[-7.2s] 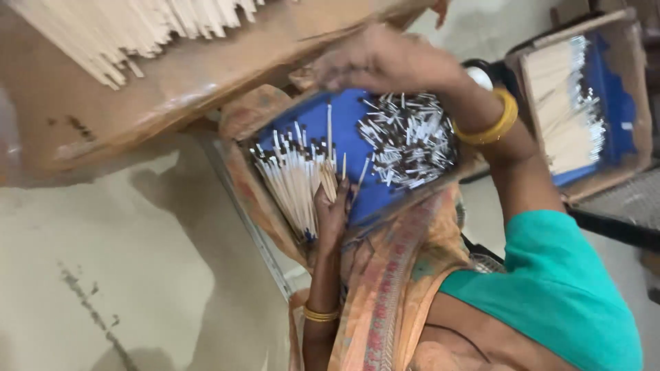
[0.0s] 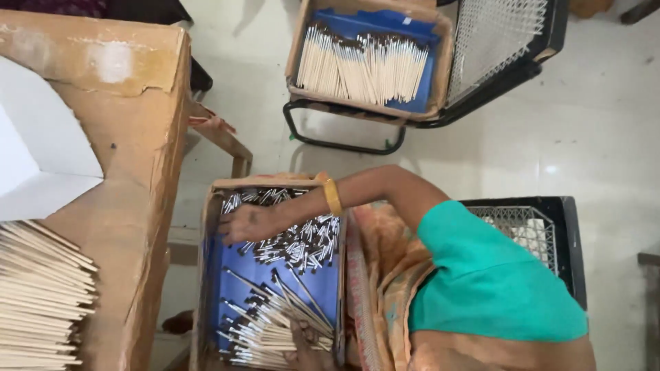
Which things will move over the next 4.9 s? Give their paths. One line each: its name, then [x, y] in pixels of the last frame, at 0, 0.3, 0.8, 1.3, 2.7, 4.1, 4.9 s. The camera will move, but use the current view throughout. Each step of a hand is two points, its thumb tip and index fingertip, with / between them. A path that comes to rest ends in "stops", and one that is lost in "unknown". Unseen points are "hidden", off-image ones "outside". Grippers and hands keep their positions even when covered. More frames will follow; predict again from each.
bundle of bare wooden brush handles: [289, 330] [289, 343] [257, 343] [264, 350] [265, 341] [271, 327] [231, 363]
left hand: [286, 355]/[288, 355] [291, 307]/[294, 309] [274, 326]/[271, 321] [270, 351]/[259, 348] [273, 321]/[267, 313] [272, 334]/[262, 329] [240, 349]/[237, 333]
right hand: [230, 246]/[227, 242] [257, 291]/[258, 291] [246, 292]/[248, 288] [223, 263]/[208, 261] [234, 295]/[237, 292] [225, 283]/[227, 283] [204, 304]/[205, 305]

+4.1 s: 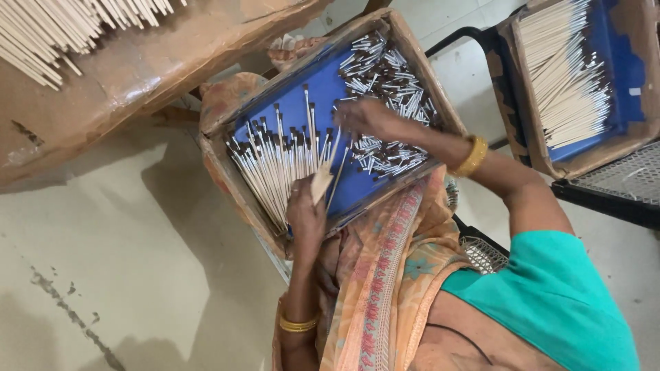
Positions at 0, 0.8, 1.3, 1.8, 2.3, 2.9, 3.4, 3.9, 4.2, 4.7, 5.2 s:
bundle of bare wooden brush handles: [320, 185] [299, 171] [316, 172] [295, 183] [329, 184] [308, 188] [293, 184] [310, 175] [320, 177] [303, 180] [317, 182]
left hand: [315, 191]/[313, 179] [318, 170]/[324, 159] [307, 180]/[308, 168] [313, 178]/[314, 164] [329, 175]/[325, 163] [304, 191]/[300, 178] [310, 183]/[306, 168] [329, 176]/[334, 165] [318, 184]/[313, 168] [320, 179]/[321, 167] [332, 179]/[335, 169]
right hand: [340, 121]/[338, 123] [336, 114]/[334, 115] [332, 111]/[329, 108] [327, 108]/[328, 107] [330, 133]/[333, 136] [361, 77]/[355, 65] [353, 58]/[358, 46] [341, 125]/[341, 127] [335, 123]/[341, 121] [347, 88]/[346, 83] [340, 134]/[344, 135]

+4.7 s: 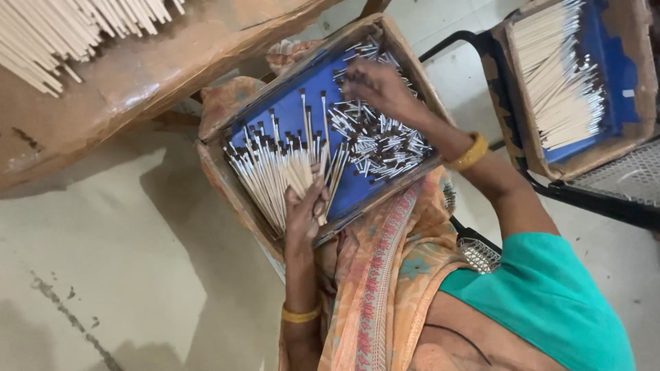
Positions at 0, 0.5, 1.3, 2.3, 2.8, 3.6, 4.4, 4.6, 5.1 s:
bundle of bare wooden brush handles: [303, 180] [317, 183] [296, 176] [309, 201] [299, 198] [314, 164] [293, 187] [295, 174] [312, 173]
left hand: [320, 180]/[321, 168] [332, 179]/[334, 169] [313, 173]/[314, 160] [316, 202]/[321, 200] [316, 199]/[311, 187] [332, 164]/[340, 153] [301, 194]/[304, 186] [313, 173]/[313, 160] [329, 170]/[329, 162]
right hand: [346, 88]/[345, 84] [340, 134]/[343, 136] [333, 98]/[331, 98] [363, 69]/[354, 55] [371, 82]/[362, 70] [359, 102]/[357, 108] [333, 77]/[323, 67] [340, 86]/[339, 79] [334, 134]/[334, 137]

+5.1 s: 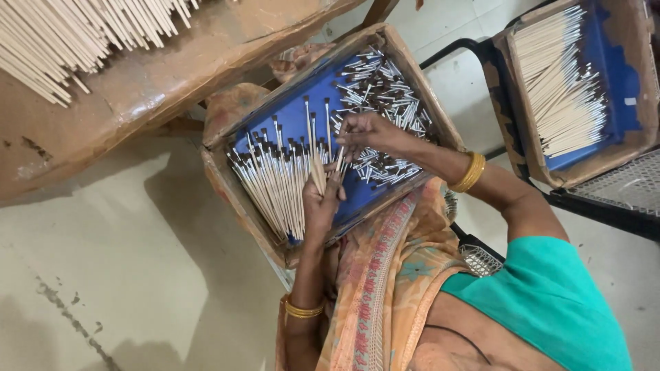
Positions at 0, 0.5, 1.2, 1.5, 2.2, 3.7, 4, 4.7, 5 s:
bundle of bare wooden brush handles: [319, 177] [299, 192] [325, 175] [332, 167] [311, 181] [308, 192] [320, 183] [335, 180] [332, 173]
left hand: [336, 174]/[336, 166] [309, 195]/[313, 190] [345, 179]/[347, 170] [339, 169]/[338, 157] [329, 178]/[331, 162] [316, 195]/[320, 189] [330, 184]/[327, 167] [348, 179]/[350, 168] [335, 182]/[334, 166]
right hand: [341, 138]/[341, 142] [340, 80]/[333, 73] [360, 133]/[360, 136] [350, 131]/[351, 135] [354, 102]/[358, 91] [371, 80]/[365, 70] [376, 94]/[372, 84] [365, 134]/[364, 138] [354, 118]/[350, 124]

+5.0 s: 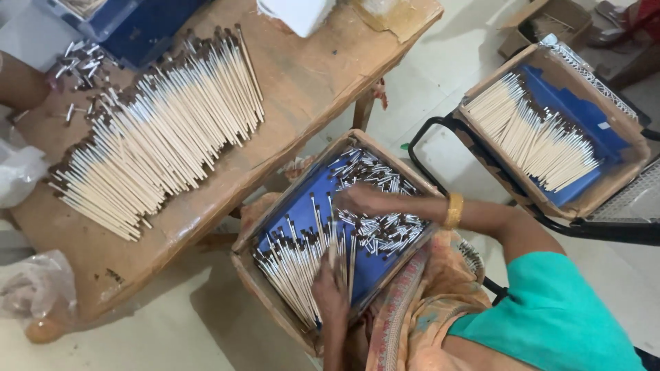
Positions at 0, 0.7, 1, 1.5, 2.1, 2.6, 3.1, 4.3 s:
bundle of bare wooden brush handles: [333, 255] [319, 249] [319, 252] [320, 258] [316, 262] [335, 251] hidden hidden
left hand: [337, 262]/[333, 248] [327, 254]/[325, 247] [329, 253]/[333, 239] [317, 263]/[316, 255] [327, 262]/[331, 247] [335, 262]/[330, 245] [312, 280]/[306, 269] [287, 242]/[248, 232]
right hand: [341, 202]/[340, 208] [336, 165]/[331, 161] [332, 205]/[330, 208] [321, 200]/[323, 200] [327, 213]/[326, 216] [328, 224]/[333, 226] [323, 177]/[314, 172] [285, 166]/[277, 149]

